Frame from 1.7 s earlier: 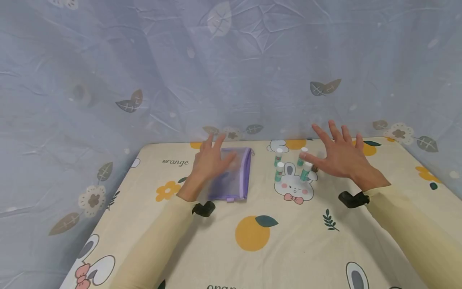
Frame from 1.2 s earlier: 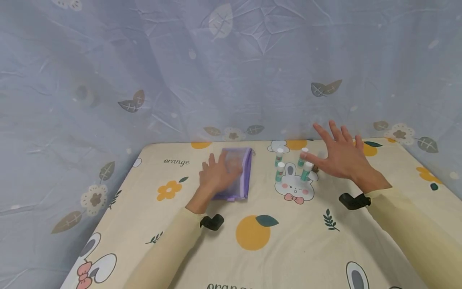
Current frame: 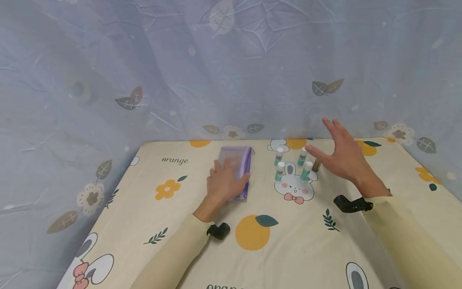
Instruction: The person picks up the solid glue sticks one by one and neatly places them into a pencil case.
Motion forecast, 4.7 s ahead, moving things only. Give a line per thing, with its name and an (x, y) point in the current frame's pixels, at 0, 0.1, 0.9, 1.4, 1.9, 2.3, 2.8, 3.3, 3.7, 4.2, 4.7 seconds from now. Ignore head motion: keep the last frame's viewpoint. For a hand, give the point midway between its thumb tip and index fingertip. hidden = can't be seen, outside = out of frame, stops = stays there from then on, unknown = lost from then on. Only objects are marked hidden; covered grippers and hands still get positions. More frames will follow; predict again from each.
green glue stick with white cap: (306, 171) (306, 171) (306, 171) (306, 171) (306, 171) (306, 171) (306, 171) (308, 165) (312, 156) (309, 150) (308, 149)
right hand: (314, 132) (317, 132) (316, 148) (309, 156) (304, 164) (303, 170) (303, 171) (305, 165) (307, 155) (304, 148) (303, 147)

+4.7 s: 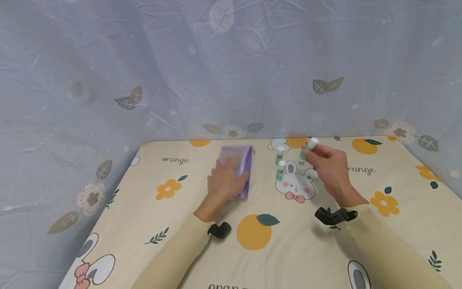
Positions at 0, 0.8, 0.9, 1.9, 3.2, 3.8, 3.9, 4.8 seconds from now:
green glue stick with white cap: (309, 148) (302, 141) (299, 140) (277, 138) (260, 148) (257, 152) (257, 152) (253, 158)
right hand: (304, 146) (297, 139) (294, 138) (272, 136) (256, 145) (253, 150) (253, 151) (250, 155)

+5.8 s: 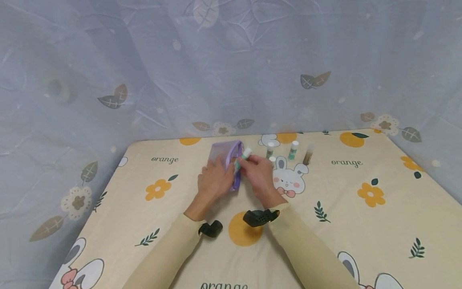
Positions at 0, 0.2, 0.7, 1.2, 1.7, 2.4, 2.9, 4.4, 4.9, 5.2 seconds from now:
green glue stick with white cap: (243, 159) (241, 161) (239, 165) (238, 168) (234, 170) hidden hidden hidden hidden hidden
right hand: (239, 157) (238, 159) (235, 164) (235, 167) (235, 167) (235, 162) (236, 153) (261, 140) (263, 144) (262, 147)

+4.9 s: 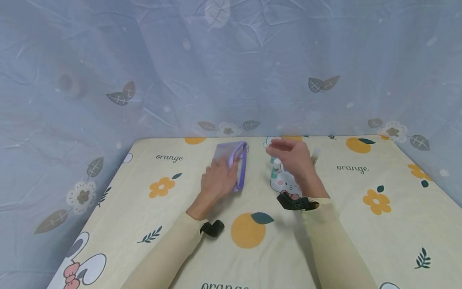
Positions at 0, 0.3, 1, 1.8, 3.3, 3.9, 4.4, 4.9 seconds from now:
green glue stick with white cap: (275, 169) (275, 169) (275, 169) (275, 169) (271, 166) (267, 164) (265, 163) (264, 162)
right hand: (269, 146) (268, 149) (265, 158) (265, 164) (264, 163) (259, 161) (258, 159) (255, 159)

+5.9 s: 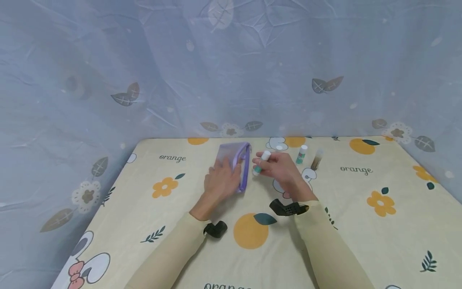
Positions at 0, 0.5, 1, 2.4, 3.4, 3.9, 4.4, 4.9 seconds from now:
green glue stick with white cap: (261, 162) (259, 163) (253, 165) (247, 171) (241, 171) hidden hidden hidden
right hand: (253, 160) (252, 160) (247, 162) (242, 168) (244, 167) (239, 164) (241, 161) (245, 158)

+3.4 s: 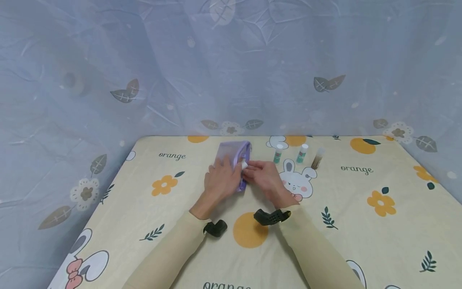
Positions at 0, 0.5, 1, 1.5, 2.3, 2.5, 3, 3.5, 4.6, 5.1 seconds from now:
right hand: (244, 166) (240, 163) (241, 160) (245, 157) (259, 141) (262, 138) (272, 133) (284, 129) (318, 126) (324, 127)

